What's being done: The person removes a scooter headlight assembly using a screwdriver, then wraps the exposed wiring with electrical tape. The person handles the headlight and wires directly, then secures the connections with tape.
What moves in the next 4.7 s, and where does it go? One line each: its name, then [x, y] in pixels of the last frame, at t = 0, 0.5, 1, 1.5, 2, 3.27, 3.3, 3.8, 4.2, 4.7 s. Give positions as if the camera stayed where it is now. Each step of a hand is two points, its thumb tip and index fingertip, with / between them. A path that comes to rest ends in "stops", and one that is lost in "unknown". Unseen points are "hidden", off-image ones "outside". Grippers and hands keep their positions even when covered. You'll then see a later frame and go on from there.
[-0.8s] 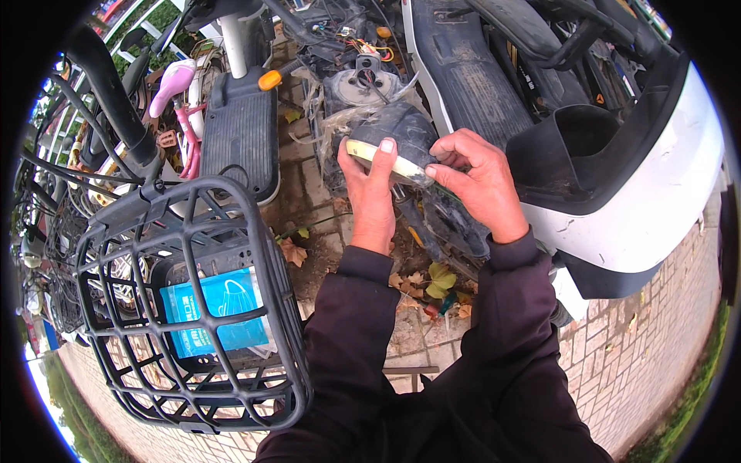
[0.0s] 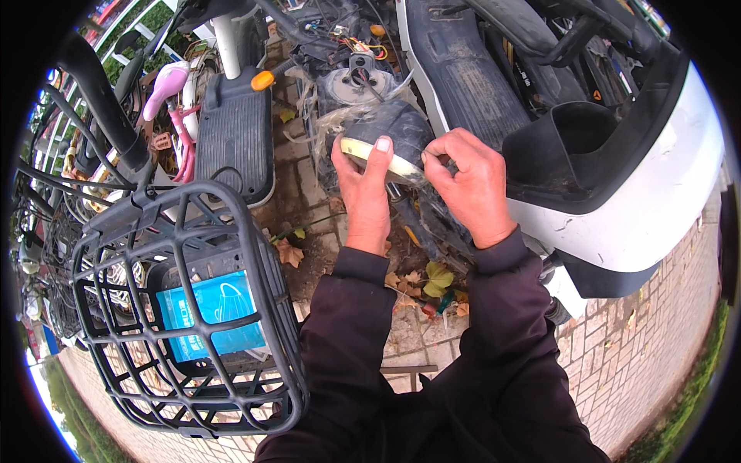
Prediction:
round black scooter headlight: [388, 140] [393, 140] [384, 136] [364, 126] [380, 111] [398, 127] [401, 128] [413, 130] stops
left hand: [382, 142]/[349, 135] [347, 148]/[361, 128] [323, 152]/[370, 122] [315, 158]/[330, 138] [343, 143]/[338, 124] [387, 143]/[352, 123] [391, 144]/[355, 123] [409, 157]/[378, 127] [411, 163]/[379, 131] [411, 168]/[382, 133]
right hand: [429, 159]/[435, 150] [435, 175]/[445, 148] [424, 179]/[436, 128] [404, 151]/[405, 118] [423, 128]/[400, 141] [424, 166]/[419, 158] [425, 169]/[425, 158] [433, 162]/[444, 153] [433, 166]/[450, 162] [440, 153]/[453, 168]

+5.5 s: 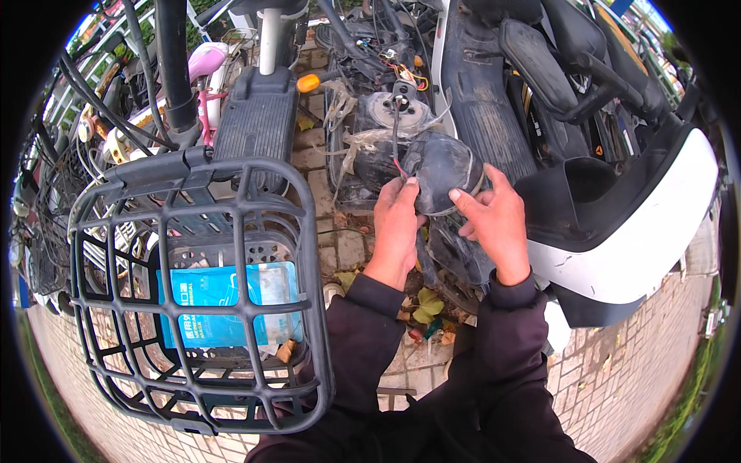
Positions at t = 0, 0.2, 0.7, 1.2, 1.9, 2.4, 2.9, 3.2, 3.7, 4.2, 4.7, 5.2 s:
round black scooter headlight: [443, 174] [443, 173] [435, 176] [421, 179] [448, 140] [423, 167] [421, 179] [419, 182] [407, 178] [429, 158] [435, 156] [441, 162]
left hand: [413, 178]/[407, 178] [412, 176]/[410, 173] [386, 169]/[395, 175] [366, 165]/[386, 171] [381, 152]/[385, 135] [364, 139]/[374, 129] [367, 140]/[376, 129] [368, 142]/[379, 135] [355, 143]/[367, 135] [368, 149]/[378, 142] [372, 149]/[376, 155] [376, 150]/[380, 162]
right hand: [455, 194]/[483, 173] [464, 190]/[479, 179] [471, 189]/[470, 199] [454, 193]/[458, 206] [500, 168]/[486, 172] [488, 166]/[480, 153] [488, 169]/[479, 157] [483, 171]/[474, 162] [478, 173]/[471, 160] [475, 177]/[477, 159] [480, 171]/[477, 163] [490, 166]/[479, 168]

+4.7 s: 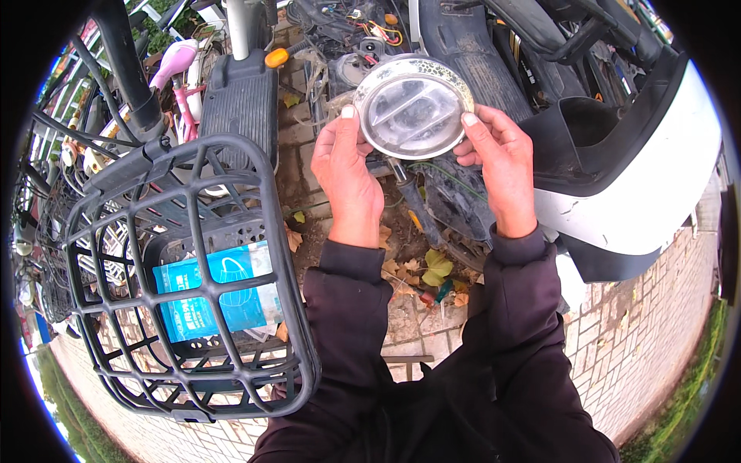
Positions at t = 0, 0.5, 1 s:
round black scooter headlight: [413, 106] [421, 111] [432, 112]
left hand: [345, 109]/[351, 115] [349, 109]/[355, 121] [357, 114]/[366, 114]
right hand: [465, 117]/[462, 110] [476, 110]/[465, 115] [493, 107]/[478, 105]

